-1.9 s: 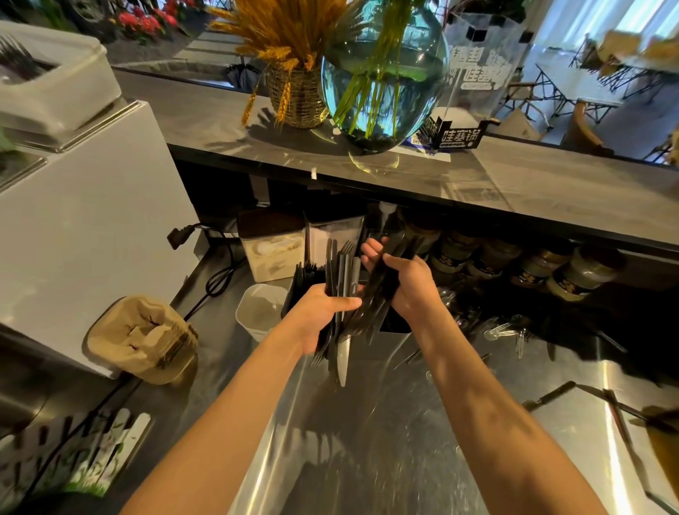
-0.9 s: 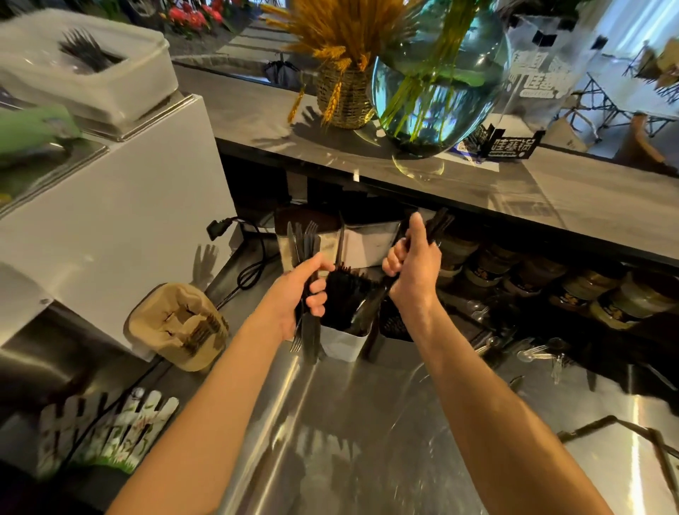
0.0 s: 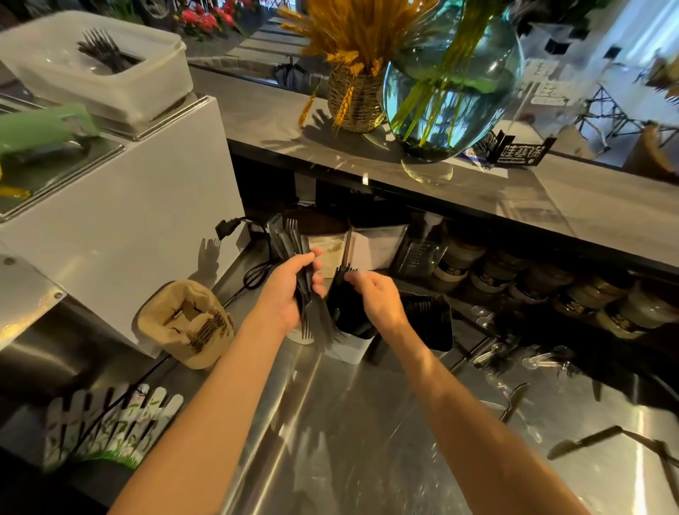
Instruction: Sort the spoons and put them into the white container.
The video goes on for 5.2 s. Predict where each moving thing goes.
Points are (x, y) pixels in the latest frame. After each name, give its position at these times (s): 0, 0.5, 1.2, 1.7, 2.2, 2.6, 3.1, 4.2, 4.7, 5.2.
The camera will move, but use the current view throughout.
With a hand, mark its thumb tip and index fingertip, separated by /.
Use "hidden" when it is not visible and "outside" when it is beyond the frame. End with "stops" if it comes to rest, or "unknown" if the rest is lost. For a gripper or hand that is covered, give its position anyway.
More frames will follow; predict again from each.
bundle of black plastic forks and knives: (302, 276) (307, 271) (336, 289) (353, 283) (362, 286) (372, 280) (374, 284) (352, 281) (352, 282) (329, 285)
left hand: (314, 257)/(323, 254) (323, 254)/(319, 236) (343, 270)/(354, 259) (362, 261)/(380, 268) (358, 261)/(387, 266) (379, 262)/(399, 266) (379, 262)/(390, 265) (353, 255)/(362, 248) (361, 252)/(365, 246) (326, 246)/(335, 251)
right hand: (352, 274)/(340, 284) (332, 276)/(334, 302) (374, 306)/(362, 312) (413, 288)/(396, 315) (415, 295)/(405, 301) (399, 288)/(387, 307) (408, 289)/(397, 315) (382, 283)/(372, 290) (387, 272)/(382, 289) (407, 275)/(403, 278)

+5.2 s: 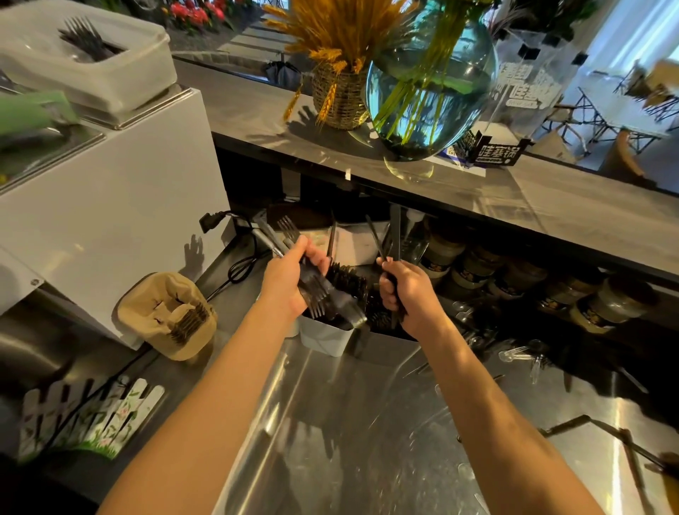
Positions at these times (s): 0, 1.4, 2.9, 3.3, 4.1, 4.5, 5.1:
bundle of black plastic forks and knives: (310, 276) (288, 251) (305, 247) (347, 275) (430, 302) (442, 313) (454, 321)
left hand: (307, 238)/(315, 243) (290, 230)/(291, 223) (309, 231)/(324, 231) (348, 248)/(364, 260) (429, 286)/(439, 272) (440, 275)/(450, 283) (466, 277)/(466, 298)
right hand: (385, 267)/(381, 270) (330, 263)/(329, 284) (323, 277)/(331, 259) (372, 281)/(369, 294) (449, 321)/(451, 335) (515, 313)/(505, 326) (527, 326)/(522, 342)

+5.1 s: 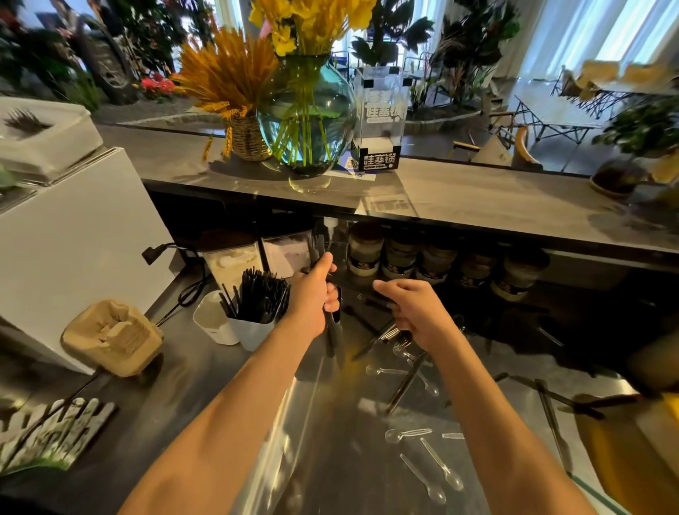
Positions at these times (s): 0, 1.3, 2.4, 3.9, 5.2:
bundle of black plastic forks and knives: (326, 292) (244, 282) (233, 257) (191, 270) (215, 249)
left hand: (329, 255)/(333, 272) (238, 253)/(251, 257) (228, 245)/(232, 234) (185, 249)/(195, 247) (209, 241)/(219, 230)
right hand: (374, 284)/(374, 298) (313, 285)/(319, 267) (267, 267)/(264, 291) (270, 261)/(273, 263) (247, 249)/(240, 259)

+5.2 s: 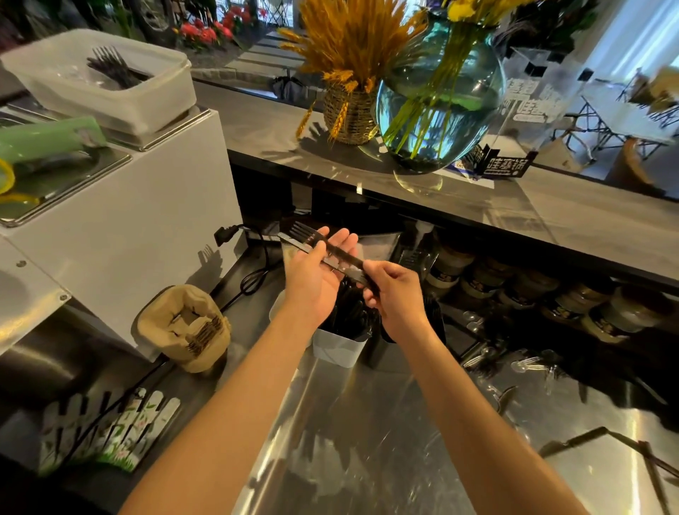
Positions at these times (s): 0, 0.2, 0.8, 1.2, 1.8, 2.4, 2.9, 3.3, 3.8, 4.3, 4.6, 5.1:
bundle of black plastic forks and knives: (327, 255) (332, 262) (422, 292) (487, 313) (522, 312) (444, 304) (427, 293) (420, 291) (409, 265) hidden hidden hidden
black plastic knife: hidden hidden hidden (488, 444) (488, 444) (488, 444) (488, 444) (488, 444) (488, 444) (488, 444) (488, 444) (493, 423)
left hand: (320, 243)/(330, 230) (319, 236)/(340, 228) (401, 266)/(409, 266) (449, 315)/(454, 307) (472, 321)/(485, 337) (435, 266)/(442, 268) (383, 238)/(402, 266) (388, 252)/(401, 252) (400, 234)/(401, 230) (422, 304)/(417, 284) (446, 328)/(432, 295) (526, 425)/(499, 379)
right hand: (368, 261)/(357, 271) (412, 263)/(401, 270) (457, 294)/(454, 281) (519, 289)/(507, 293) (522, 289)/(513, 308) (444, 326)/(441, 323) (456, 308)/(443, 307) (451, 296)/(445, 290) (480, 299)/(470, 290) (491, 323)/(482, 311) (505, 329)/(489, 320) (564, 451)/(572, 444)

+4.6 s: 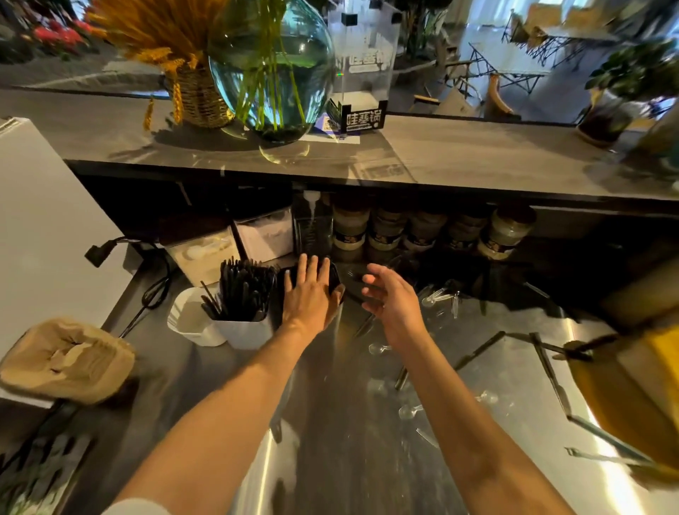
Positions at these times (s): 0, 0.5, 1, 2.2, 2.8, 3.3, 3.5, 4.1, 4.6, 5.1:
black plastic knife: (403, 378) (409, 358) (414, 341) (442, 343) (426, 389) (428, 387) (426, 381) (451, 397) (439, 383) (397, 359)
black plastic knife: (480, 350) (480, 350) (476, 360) (540, 374) (478, 385) (482, 388) (494, 392) (521, 408) (491, 417) (447, 413)
black plastic knife: (548, 368) (548, 368) (548, 368) (545, 377) (481, 382) (486, 385) (498, 389) (527, 407) (496, 415) (450, 415)
clear plastic spoon: (412, 410) (412, 410) (412, 410) (412, 410) (412, 410) (422, 403) (420, 398) (444, 406) (436, 391) (395, 364)
clear plastic spoon: hidden (457, 434) (457, 434) (457, 434) (457, 434) (457, 434) (457, 434) (459, 412) (447, 398) (403, 370)
clear plastic spoon: (480, 398) (480, 398) (480, 398) (480, 398) (480, 398) (473, 417) (479, 418) (507, 415) (487, 421) hidden
left hand: (340, 285)/(324, 258) (427, 350)/(402, 317) (412, 362)/(408, 353) (437, 358)/(434, 363) (437, 421)/(424, 393) (424, 407)/(419, 410) (427, 401)/(426, 398) (450, 415)/(437, 413) (436, 406)/(428, 408) (401, 384)/(405, 393)
right hand: (379, 271)/(365, 267) (465, 361)/(473, 353) (487, 362)/(474, 351) (542, 390)/(545, 396) (475, 409)/(473, 401) (478, 416)/(486, 420) (484, 420)/(492, 424) (499, 412)/(498, 414) (472, 424)/(480, 433) (431, 437)/(444, 438)

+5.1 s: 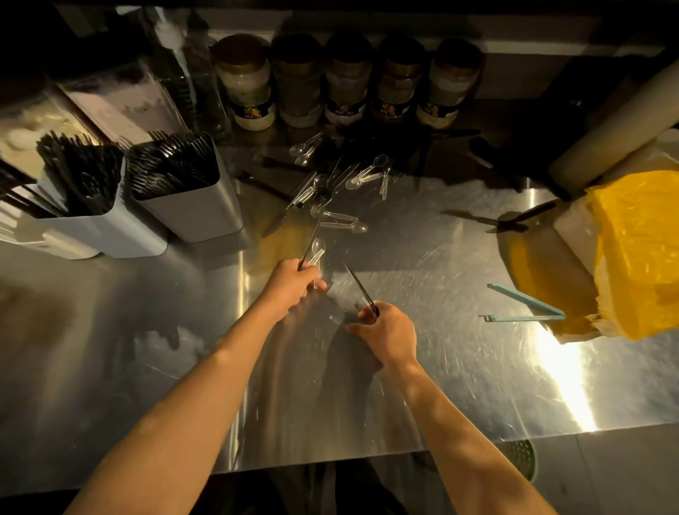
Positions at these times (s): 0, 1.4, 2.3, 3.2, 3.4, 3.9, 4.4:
black plastic knife: (309, 246) (53, 237) outside outside outside outside outside
black plastic knife: (365, 296) (153, 170) outside outside outside outside outside
black plastic knife: (368, 298) (159, 167) outside outside outside outside outside
clear plastic spoon: (314, 255) (35, 208) hidden hidden hidden hidden hidden
clear plastic spoon: (316, 258) (65, 209) hidden hidden hidden hidden hidden
left hand: (313, 273)/(318, 281) (68, 216)/(96, 224) outside outside outside outside outside
right hand: (348, 322)/(362, 321) (128, 174)/(115, 202) outside outside outside/(0, 151) outside outside

